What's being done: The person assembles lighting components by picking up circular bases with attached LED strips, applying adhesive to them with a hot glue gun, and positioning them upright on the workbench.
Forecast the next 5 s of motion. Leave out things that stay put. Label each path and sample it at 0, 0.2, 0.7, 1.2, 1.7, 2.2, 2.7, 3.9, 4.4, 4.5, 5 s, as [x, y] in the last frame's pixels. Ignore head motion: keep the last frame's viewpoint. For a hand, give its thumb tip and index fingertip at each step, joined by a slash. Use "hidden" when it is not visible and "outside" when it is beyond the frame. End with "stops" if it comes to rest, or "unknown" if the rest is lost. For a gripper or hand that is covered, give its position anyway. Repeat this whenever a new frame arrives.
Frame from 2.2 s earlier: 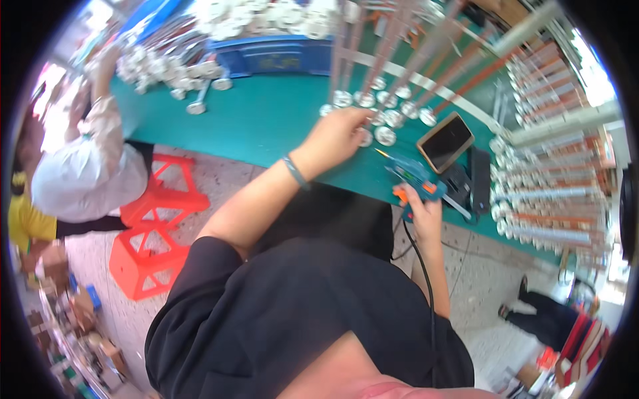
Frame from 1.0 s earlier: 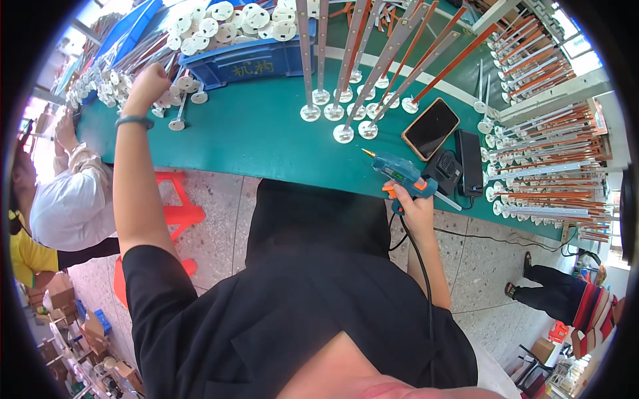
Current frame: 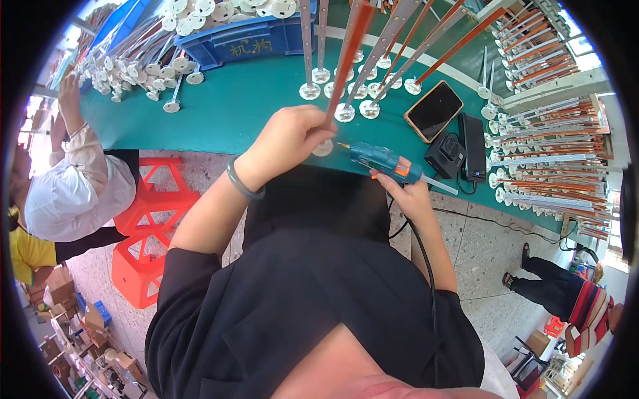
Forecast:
teal hot glue gun: [385, 163] [374, 166] [366, 163] [369, 164] [382, 161] [365, 156] [367, 157] [395, 155] [396, 154] [395, 155] [395, 159]
LED strip with round white base: [345, 70] [340, 96] [341, 80] [342, 78] [366, 63] [334, 74] hidden [323, 47] stops
LED strip with round white base: hidden hidden hidden hidden hidden hidden hidden hidden [146, 50] [156, 47] [141, 125]
right hand: [378, 177]/[379, 169] [367, 180]/[375, 174] [360, 177]/[372, 171] [363, 178]/[375, 172] [372, 176]/[380, 171] [359, 170]/[371, 165] [360, 172]/[373, 167] [388, 166]/[385, 157] [389, 165]/[387, 153] [389, 166]/[388, 154] [388, 171]/[387, 160]

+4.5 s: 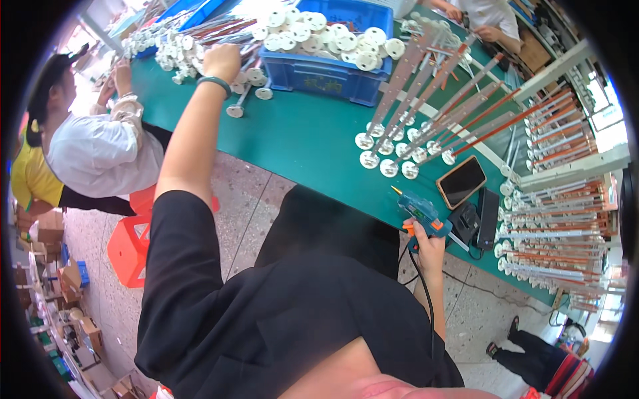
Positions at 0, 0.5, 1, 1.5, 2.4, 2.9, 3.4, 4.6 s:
teal hot glue gun: [421, 214] [420, 218] [416, 221] [397, 210] [397, 209] [406, 216] [403, 215] [401, 215]
LED strip with round white base: [232, 48] [209, 118] [376, 138] [405, 136] [408, 132] [378, 136] [410, 143] [409, 137]
left hand: [231, 57]/[229, 58] [220, 153]/[218, 147] [370, 181]/[369, 179] [373, 181]/[374, 176] [373, 181]/[374, 177] [374, 182]/[385, 180] [378, 184]/[387, 179] [379, 184]/[384, 181]
right hand: [414, 223]/[415, 213] [412, 227]/[413, 218] [408, 230]/[410, 221] [390, 223]/[400, 218] [390, 220]/[400, 218] [396, 227]/[403, 222] stops

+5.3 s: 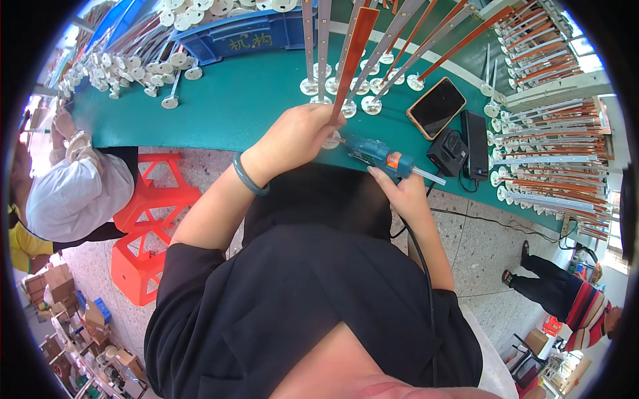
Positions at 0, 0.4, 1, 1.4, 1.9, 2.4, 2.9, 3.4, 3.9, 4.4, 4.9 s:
teal hot glue gun: [380, 158] [397, 156] [400, 155] [401, 156] [399, 154] [404, 158] [404, 157] [408, 155] [410, 156] [407, 158] [395, 157]
LED strip with round white base: [351, 64] [255, 39] [279, 14] stops
LED strip with round white base: hidden hidden hidden hidden hidden hidden hidden [128, 36] [126, 38] [97, 113] [301, 54]
left hand: [334, 128]/[340, 123] [288, 100]/[293, 92] [289, 58]/[293, 51] [281, 81]/[283, 73] [333, 110]/[338, 95] [231, 146]/[228, 147] [142, 142]/[129, 127] [135, 40]/[134, 31] [124, 48]/[125, 47] [116, 140]/[122, 137] [321, 135]/[325, 126]
right hand: [372, 172]/[382, 167] [391, 169]/[389, 162] [393, 167]/[390, 156] [395, 167]/[390, 157] [391, 169]/[391, 157] [395, 170]/[390, 158] [399, 170]/[397, 155] [400, 168]/[398, 154] [402, 168]/[401, 153] [398, 172]/[396, 157] [389, 170]/[386, 156]

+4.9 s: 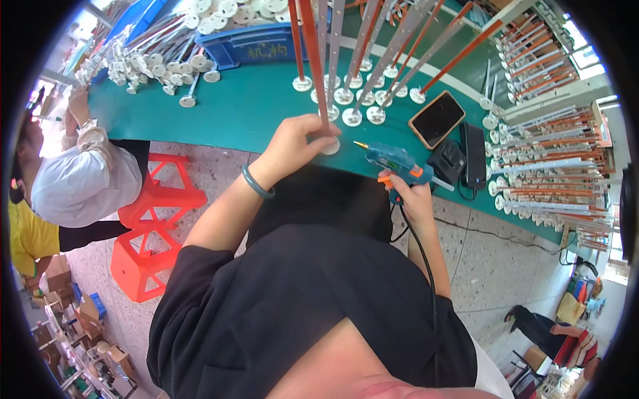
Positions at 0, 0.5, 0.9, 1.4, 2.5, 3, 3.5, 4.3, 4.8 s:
teal hot glue gun: [397, 165] [376, 165] [372, 162] [373, 163] [377, 162] [376, 162] [378, 164] [393, 158] [393, 160]
LED strip with round white base: [316, 65] [343, 87] [354, 82] [347, 69] [353, 80] [354, 79] [355, 79] [290, 37] [288, 42]
right hand: [391, 177]/[388, 164] [370, 180]/[379, 172] [365, 176]/[377, 169] [368, 178]/[378, 171] [369, 177]/[377, 171] [370, 179]/[377, 172] [372, 179]/[382, 174] [387, 172]/[386, 159] [386, 174]/[387, 158]

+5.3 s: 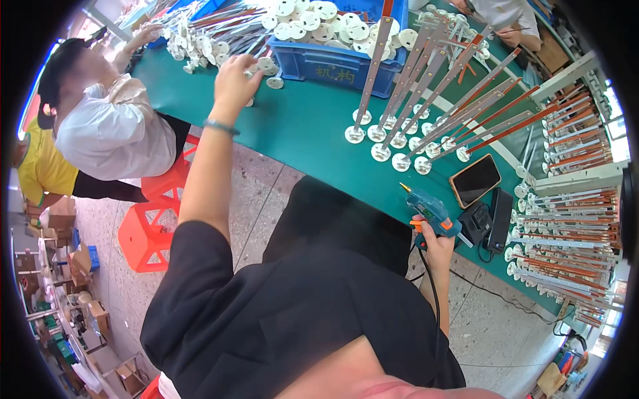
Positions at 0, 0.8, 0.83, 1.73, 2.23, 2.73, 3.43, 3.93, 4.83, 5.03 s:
teal hot glue gun: [430, 212] [429, 211] [429, 211] [412, 212] [404, 206] [404, 207] [412, 207] [412, 211] [430, 212] [431, 214]
LED strip with round white base: hidden [253, 81] [252, 83] [399, 126] [400, 129] [404, 123] [423, 119] [420, 121] [318, 52] [344, 52]
left hand: [262, 71]/[254, 64] [262, 90]/[253, 91] [258, 93]/[251, 94] [378, 175]/[378, 169] [375, 174]/[378, 170] [378, 175]/[380, 170] [385, 172]/[390, 168] [386, 174]/[389, 169] [328, 98]/[330, 91] [341, 89]/[342, 83]
right hand: [421, 224]/[425, 209] [420, 222]/[423, 209] [419, 222]/[423, 210] [402, 225]/[410, 218] [395, 218]/[406, 212] [394, 218]/[406, 216] [399, 218]/[410, 213] [400, 220]/[411, 217] [420, 221]/[422, 211] [421, 223]/[423, 212]

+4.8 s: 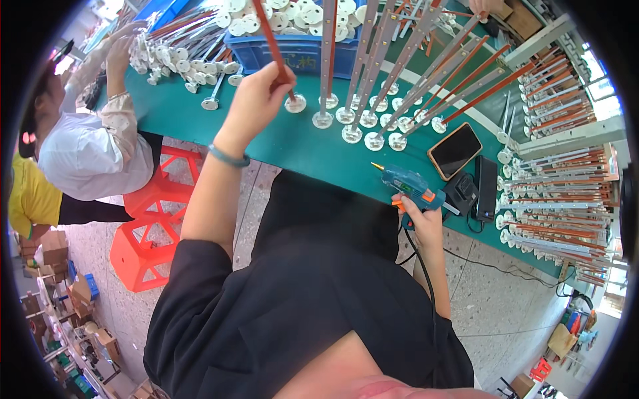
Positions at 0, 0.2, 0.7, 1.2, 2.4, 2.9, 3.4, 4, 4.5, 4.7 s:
teal hot glue gun: [411, 189] [413, 190] [416, 192] [418, 194] [419, 193] [420, 197] [414, 193] [388, 183] [391, 183] [395, 186]
LED strip with round white base: [272, 42] [300, 38] [302, 43] stops
LED strip with round white base: hidden hidden hidden hidden [182, 31] [118, 81] [350, 110] [373, 101] [375, 102] [353, 92]
left hand: [289, 86]/[290, 80] [303, 76]/[304, 70] [294, 101]/[296, 94] [173, 140]/[170, 143] [185, 39]/[186, 35] [124, 71]/[130, 67] [353, 150]/[363, 145] [355, 156]/[360, 151] stops
right hand: [403, 199]/[403, 188] [404, 201]/[405, 189] [406, 203]/[408, 189] [408, 206]/[412, 190] [408, 204]/[412, 190] [409, 209]/[412, 193] [402, 204]/[404, 191] [378, 197]/[390, 190] [381, 196]/[393, 192] [386, 199]/[395, 195]

